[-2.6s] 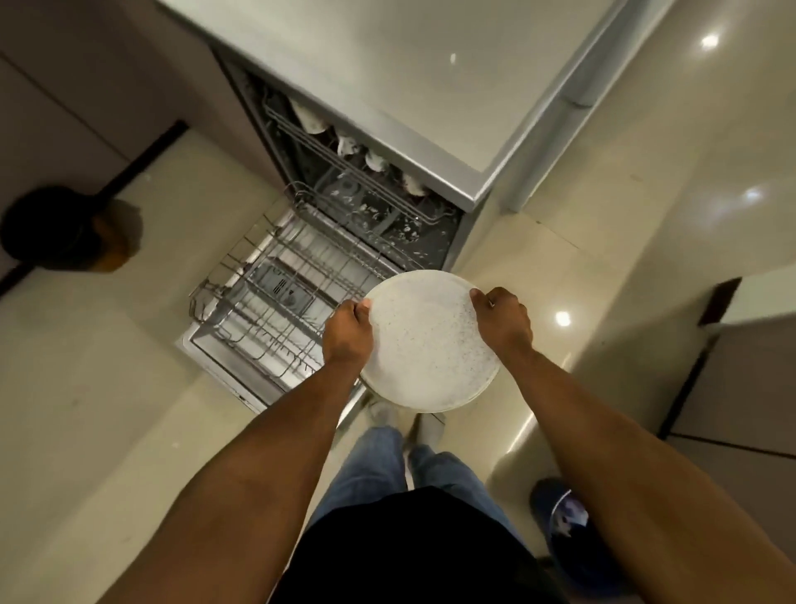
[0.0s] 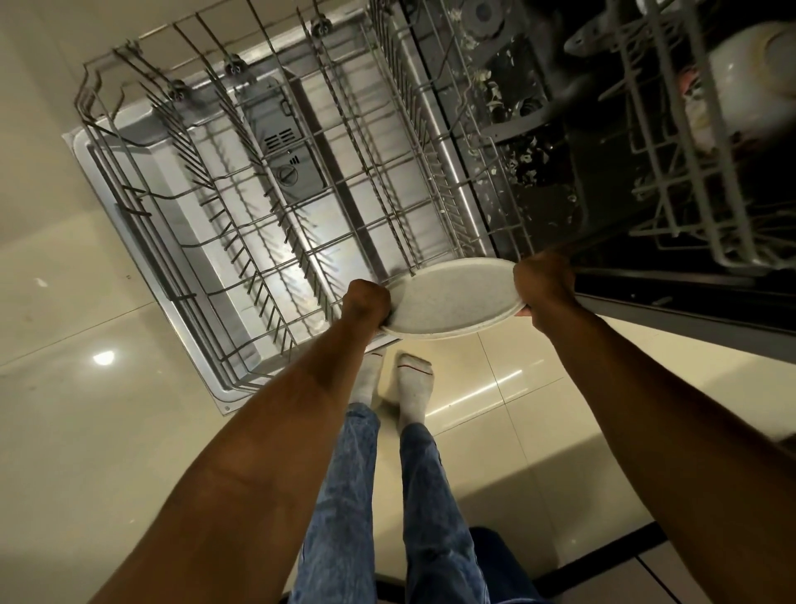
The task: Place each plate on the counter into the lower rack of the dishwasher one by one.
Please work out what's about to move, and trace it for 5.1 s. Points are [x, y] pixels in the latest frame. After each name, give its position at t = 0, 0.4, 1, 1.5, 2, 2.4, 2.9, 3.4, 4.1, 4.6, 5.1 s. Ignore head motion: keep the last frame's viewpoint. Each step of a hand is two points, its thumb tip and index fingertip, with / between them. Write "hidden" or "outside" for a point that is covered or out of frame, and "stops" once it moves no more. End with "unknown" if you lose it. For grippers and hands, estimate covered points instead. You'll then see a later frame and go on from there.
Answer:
white round plate: [453, 298] [471, 286] [460, 267] [458, 264] [444, 263] [444, 263] [444, 263] [444, 263] hidden hidden hidden
right hand: [522, 263]/[525, 264] [545, 242]/[551, 241] [528, 230]/[538, 230] [503, 225]/[515, 214] [469, 218]/[491, 185] [544, 2]/outside unknown

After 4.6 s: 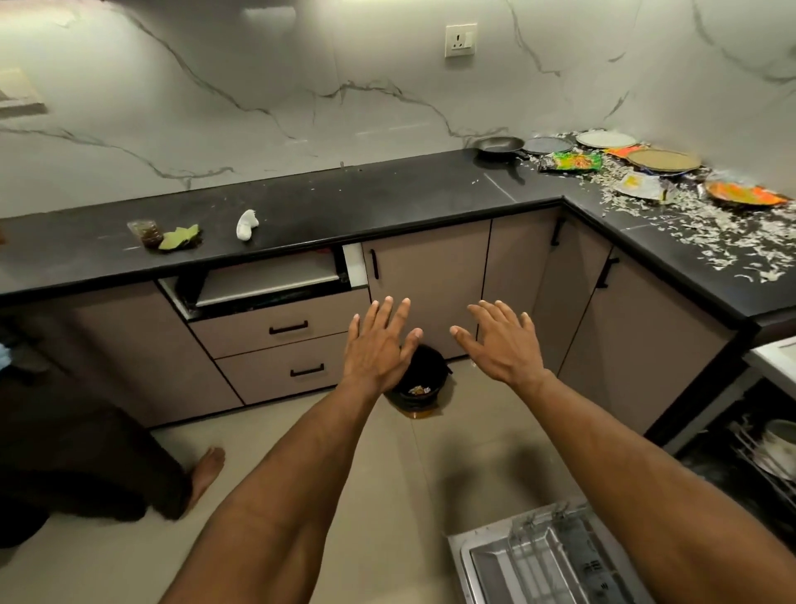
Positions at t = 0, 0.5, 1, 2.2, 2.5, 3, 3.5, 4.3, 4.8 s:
left hand: [415, 328]/[403, 295] [425, 247]/[423, 225] [471, 205]/[472, 190] [590, 147]/[592, 139] [609, 144]/[609, 139] [635, 140]/[631, 139] [635, 146]/[628, 153] [635, 130]/[630, 140] [650, 132]/[642, 146]
right hand: [456, 326]/[471, 303] [455, 246]/[475, 237] [499, 203]/[519, 198] [610, 151]/[626, 157] [642, 144]/[656, 148] [668, 143]/[682, 148] [683, 160]/[696, 164] [697, 146]/[694, 151] [717, 153]/[710, 163]

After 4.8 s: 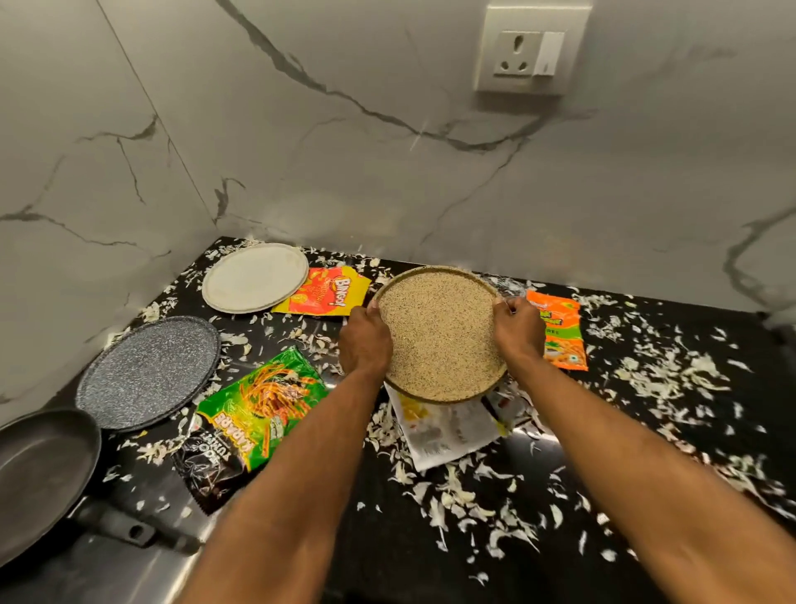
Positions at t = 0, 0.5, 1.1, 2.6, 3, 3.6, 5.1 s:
tan speckled plate: [440, 334] [563, 408] outside hidden hidden hidden hidden
left hand: [370, 299]/[367, 317] [483, 359]/[472, 374] [699, 490]/[674, 497] unknown
right hand: [500, 299]/[498, 313] [649, 375]/[640, 390] outside unknown

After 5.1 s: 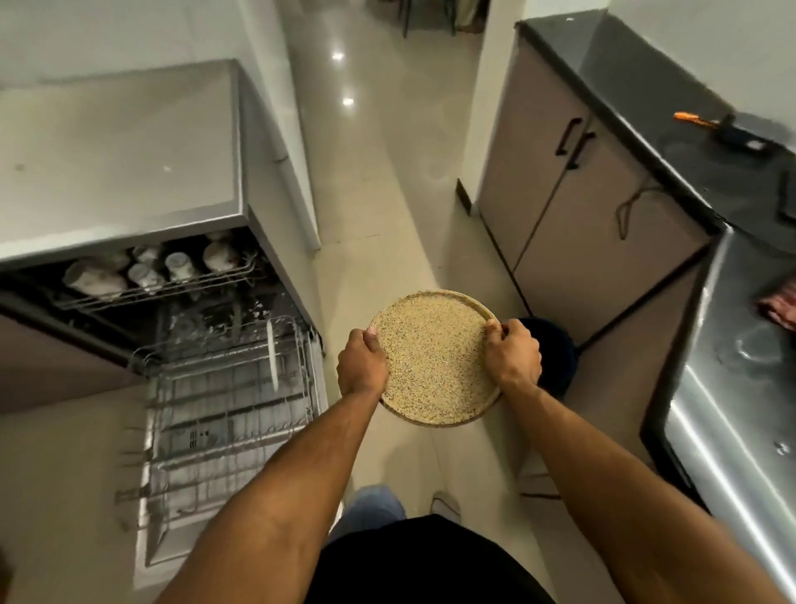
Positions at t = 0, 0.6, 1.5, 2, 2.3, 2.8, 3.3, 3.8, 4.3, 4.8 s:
tan speckled plate: [435, 357] [330, 304] [246, 323] [260, 344] [263, 346] [265, 348] [262, 347] [261, 347] [261, 355] [240, 354]
left hand: [369, 325]/[372, 342] [263, 308]/[274, 322] [201, 363]/[218, 365] [227, 381]/[240, 386] [242, 382]/[248, 383] [245, 384]/[251, 387] [243, 382]/[248, 382] [249, 382]/[254, 380] [253, 385]/[258, 384] [243, 366]/[247, 372]
right hand: [496, 318]/[499, 327] [358, 252]/[367, 262] [237, 281]/[244, 288] [253, 307]/[256, 312] [257, 310]/[258, 313] [255, 315]/[262, 316] [251, 312]/[251, 313] [249, 315]/[250, 314] [247, 323]/[250, 319] [231, 338]/[227, 333]

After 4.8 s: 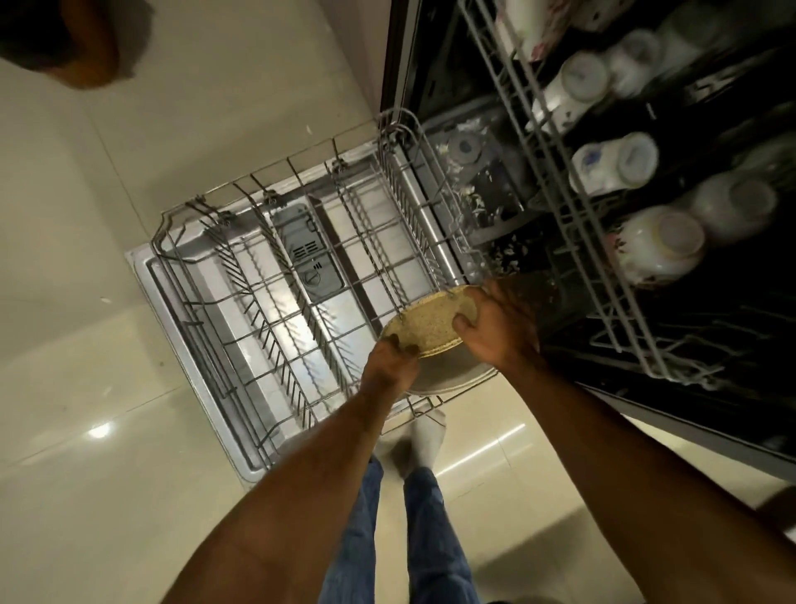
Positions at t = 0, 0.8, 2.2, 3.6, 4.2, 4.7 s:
tan speckled plate: [433, 321] [465, 473] hidden hidden hidden hidden
left hand: [414, 346]/[406, 341] [412, 391]/[336, 275] unknown
right hand: [458, 314]/[465, 289] [462, 386]/[501, 279] unknown

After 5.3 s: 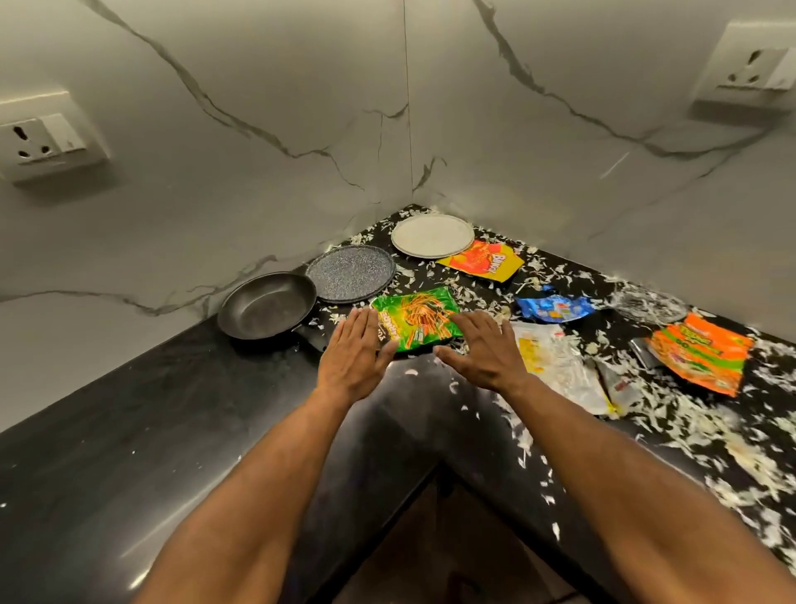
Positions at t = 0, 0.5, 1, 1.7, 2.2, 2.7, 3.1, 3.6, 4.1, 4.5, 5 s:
dark grey speckled plate: [350, 273] [350, 273] [350, 273] [356, 271] [376, 263] [422, 268] [458, 290] [499, 334] [576, 421] [720, 584] outside
left hand: [394, 340]/[370, 306] [365, 284]/[338, 278] [349, 277]/[314, 284] [336, 269]/[307, 286] [339, 259]/[314, 273] [366, 256]/[372, 279] [399, 271]/[407, 297] [435, 303]/[433, 329] [507, 358]/[499, 382] [631, 466]/[610, 489] outside
right hand: [436, 345]/[450, 312] [406, 285]/[413, 271] [372, 258]/[381, 252] [398, 260]/[397, 255] [417, 246]/[419, 240] [468, 240]/[469, 253] [510, 261]/[512, 282] [568, 310]/[569, 335] [680, 426]/[671, 459] outside outside

